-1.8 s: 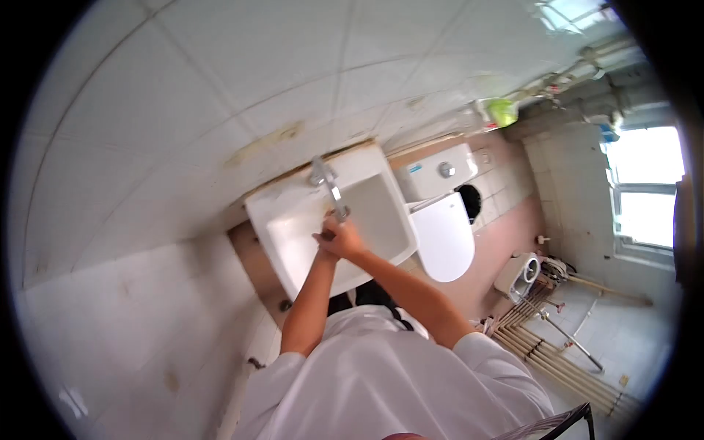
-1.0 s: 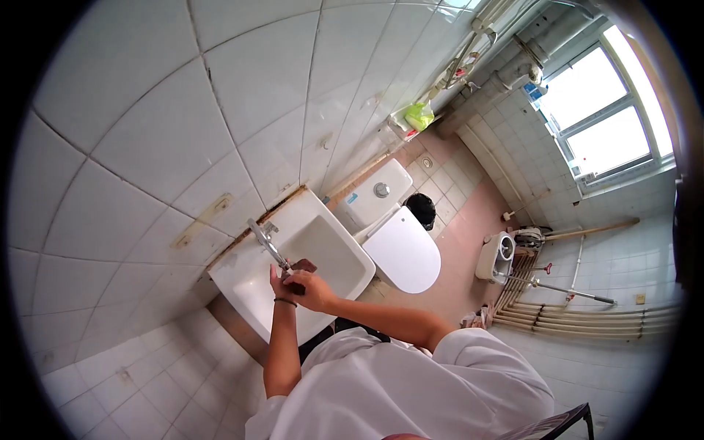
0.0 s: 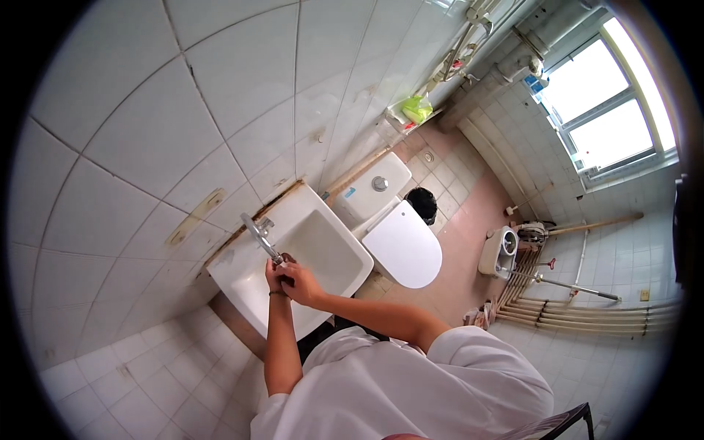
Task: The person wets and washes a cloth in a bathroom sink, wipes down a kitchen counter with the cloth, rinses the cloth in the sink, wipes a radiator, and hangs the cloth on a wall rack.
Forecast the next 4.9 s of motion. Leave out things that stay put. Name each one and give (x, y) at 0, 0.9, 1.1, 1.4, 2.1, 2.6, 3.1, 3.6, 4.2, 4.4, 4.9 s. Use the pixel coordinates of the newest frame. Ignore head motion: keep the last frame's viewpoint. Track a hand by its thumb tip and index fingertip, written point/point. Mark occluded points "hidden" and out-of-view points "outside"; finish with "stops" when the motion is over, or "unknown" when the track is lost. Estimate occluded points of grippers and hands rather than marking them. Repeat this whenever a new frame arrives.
dark brown cloth: (286, 267) (286, 264) (289, 271) (287, 279) (287, 266) (291, 257) (291, 272) (292, 259) (291, 286) (292, 264) (296, 266)
left hand: (268, 257)/(281, 257) (271, 255)/(282, 254) (272, 250)/(285, 250) (278, 254)/(290, 258) (278, 247)/(287, 254) (279, 252)/(292, 252) (285, 248)/(293, 250) (282, 252)/(287, 256) (286, 251)/(299, 253) (282, 253)/(297, 252) (283, 252)/(281, 249)
right hand: (284, 284)/(278, 274) (282, 271)/(279, 263) (284, 289)/(278, 282) (278, 281)/(281, 272) (282, 286)/(274, 280) (280, 252)/(285, 252) (282, 286)/(274, 279) (286, 249)/(290, 245) (281, 297)/(276, 288) (282, 269)/(283, 258) (284, 272)/(282, 266)

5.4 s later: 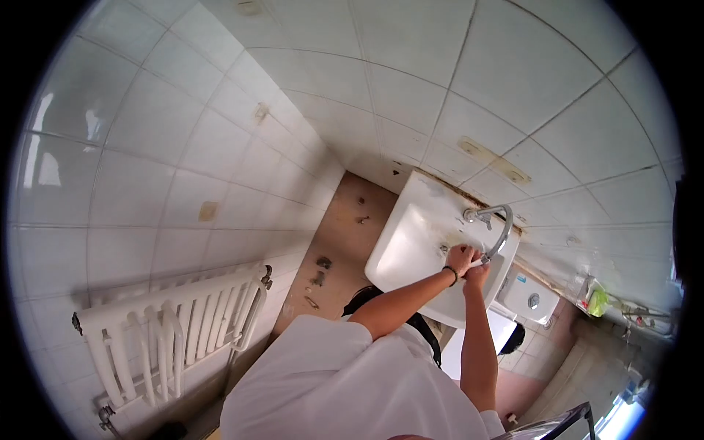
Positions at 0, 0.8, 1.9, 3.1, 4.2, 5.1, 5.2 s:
dark brown cloth: (473, 262) (463, 262) (461, 259) (498, 323) (453, 389) (450, 280) (450, 277)
left hand: (474, 251)/(471, 256) (461, 240)/(472, 256) (466, 252)/(461, 248) (493, 322)/(505, 318) (430, 399)/(446, 387) (445, 286)/(440, 281) (448, 279)/(442, 274)
right hand: (473, 257)/(474, 254) (462, 252)/(468, 259) (479, 243)/(478, 243) (486, 325)/(508, 315) (456, 392)/(464, 385) (455, 290)/(456, 288) (454, 289)/(453, 288)

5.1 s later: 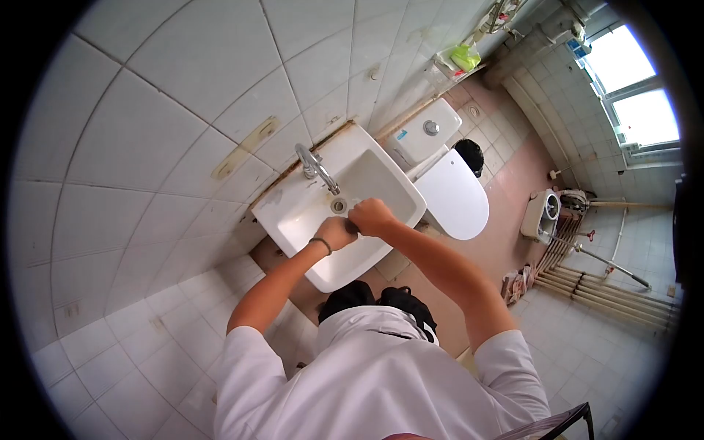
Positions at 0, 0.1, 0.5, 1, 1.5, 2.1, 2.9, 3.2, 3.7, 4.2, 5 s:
dark brown cloth: (351, 225) (349, 223) (351, 225) (353, 230) (345, 231) (504, 324) outside outside outside outside outside
left hand: (354, 233)/(348, 235) (349, 227)/(344, 230) (349, 226)/(345, 223) (358, 242)/(363, 244) (350, 234)/(346, 235) (496, 334)/(514, 310) outside outside outside outside outside
right hand: (364, 224)/(363, 222) (362, 225)/(362, 224) (364, 228)/(357, 216) (353, 222)/(342, 213) (355, 229)/(355, 229) (499, 333)/(519, 315) outside outside outside outside outside

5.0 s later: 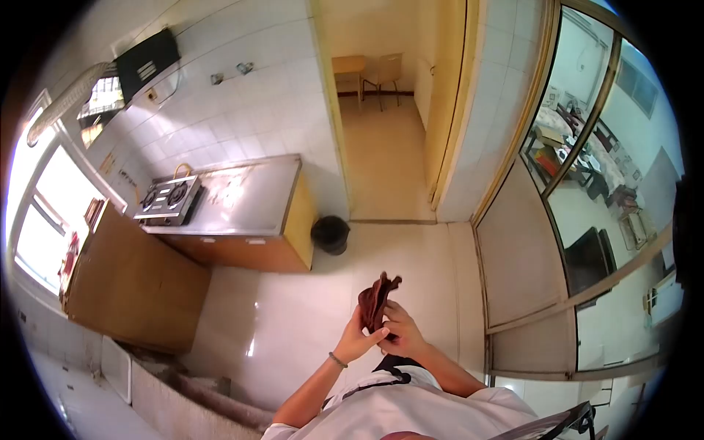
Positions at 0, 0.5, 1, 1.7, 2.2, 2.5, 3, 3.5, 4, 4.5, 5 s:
dark brown cloth: (376, 302) (407, 170) (400, 112) (387, 76) (360, 59) (345, 47) (319, 61) (321, 52) (335, 46) (365, 51) (387, 63)
left hand: (385, 324)/(376, 301) (391, 167)/(395, 167) (389, 105)/(391, 112) (386, 75)/(388, 76) (353, 61)/(353, 59) (328, 53)/(330, 51) (308, 63)/(310, 64) (312, 54)/(312, 55) (334, 47)/(335, 48) (363, 51)/(367, 53) (381, 62)/(387, 62)
right hand: (379, 333)/(379, 326) (413, 170)/(418, 173) (410, 117)/(414, 113) (389, 76)/(390, 77) (370, 57)/(368, 56) (351, 41)/(350, 40) (325, 55)/(323, 58) (329, 49)/(327, 50) (336, 45)/(336, 47) (361, 50)/(363, 51) (383, 63)/(387, 64)

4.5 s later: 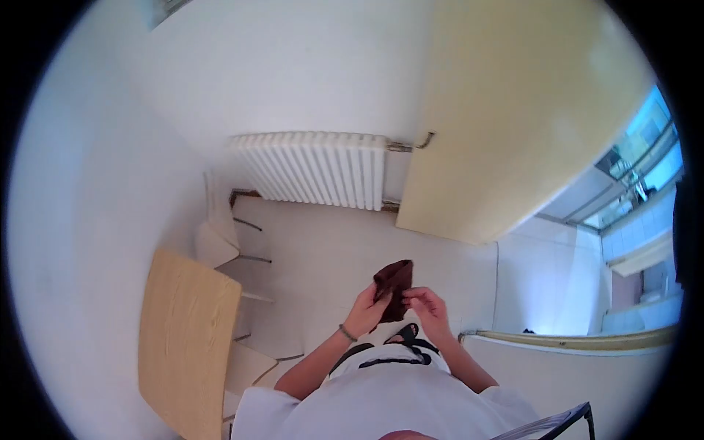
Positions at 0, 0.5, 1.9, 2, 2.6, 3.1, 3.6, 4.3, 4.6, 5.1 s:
dark brown cloth: (393, 288) (530, 241) (345, 163) (354, 160) (380, 151) (378, 149) (367, 146) (357, 142) (369, 139) (356, 146)
left hand: (388, 295)/(390, 282) (527, 256)/(533, 241) (351, 158)/(354, 158) (349, 158)/(350, 156) (332, 159)/(338, 162) (320, 159)/(325, 162) (328, 157)/(333, 159) (330, 153)/(335, 155) (327, 148)/(331, 151) (328, 145)/(331, 146)
right hand: (410, 301)/(405, 295) (528, 251)/(529, 245) (368, 159)/(352, 161) (370, 159)/(365, 162) (367, 161)/(374, 153) (366, 155)/(375, 149) (352, 155)/(360, 146) (347, 150)/(355, 140) (360, 145)/(370, 138) (343, 154)/(351, 143)

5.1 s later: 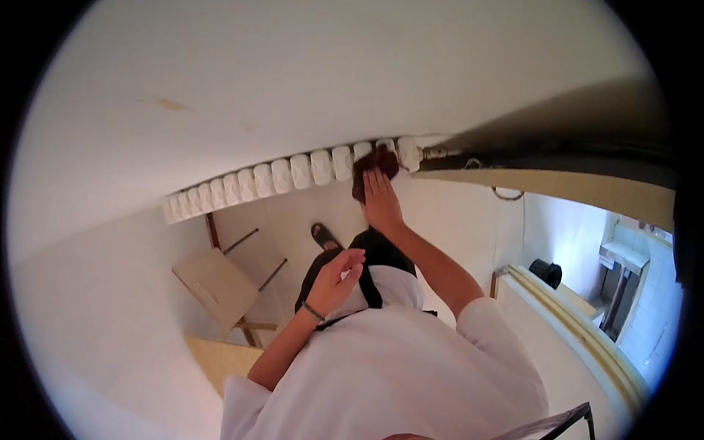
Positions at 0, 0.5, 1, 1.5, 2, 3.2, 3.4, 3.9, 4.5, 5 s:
dark brown cloth: (375, 172) (370, 166) (364, 164) (352, 165) (368, 221) (312, 179) (303, 173) (296, 186) (272, 178) (253, 193)
left hand: (359, 265)/(361, 251) (343, 278)/(348, 262) (285, 288)/(290, 275) (312, 288)/(318, 276) (304, 283)/(309, 269) (248, 295)/(255, 284) (230, 293)/(238, 285) (217, 285)/(226, 276) (213, 281)/(220, 270) (194, 281)/(201, 271)
right hand: (359, 196)/(366, 168) (353, 186)/(360, 160) (346, 176)/(357, 152) (330, 190)/(338, 165) (388, 210)/(378, 210) (291, 198)/(295, 173) (284, 192)/(289, 167) (277, 207)/(281, 183) (254, 203)/(258, 178) (236, 215)/(236, 191)

